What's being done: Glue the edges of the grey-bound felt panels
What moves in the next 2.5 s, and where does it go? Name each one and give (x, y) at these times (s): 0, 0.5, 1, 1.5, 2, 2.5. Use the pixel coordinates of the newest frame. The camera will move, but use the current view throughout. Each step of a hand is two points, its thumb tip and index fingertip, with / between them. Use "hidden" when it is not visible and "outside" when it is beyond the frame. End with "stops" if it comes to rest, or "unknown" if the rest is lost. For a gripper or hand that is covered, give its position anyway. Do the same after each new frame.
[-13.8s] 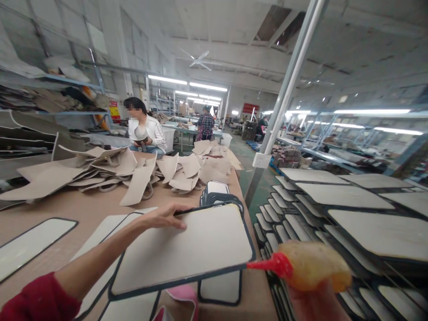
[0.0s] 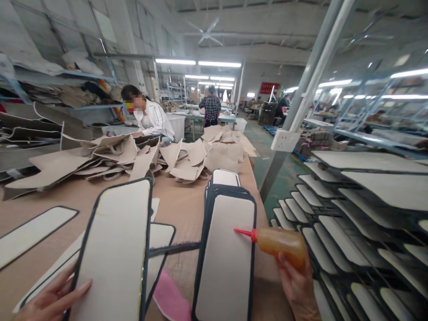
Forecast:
grey-bound felt panel: hidden (152, 267) (164, 279) (183, 272) (200, 273) (199, 268)
glue bottle with red nozzle: (278, 243) (294, 269) (282, 290) (320, 306) (267, 278) (263, 308)
right hand: (278, 253)/(291, 236) (294, 277)/(301, 259) (284, 299)/(293, 277) outside/(330, 269) (267, 297)/(290, 254) (276, 310)/(298, 259)

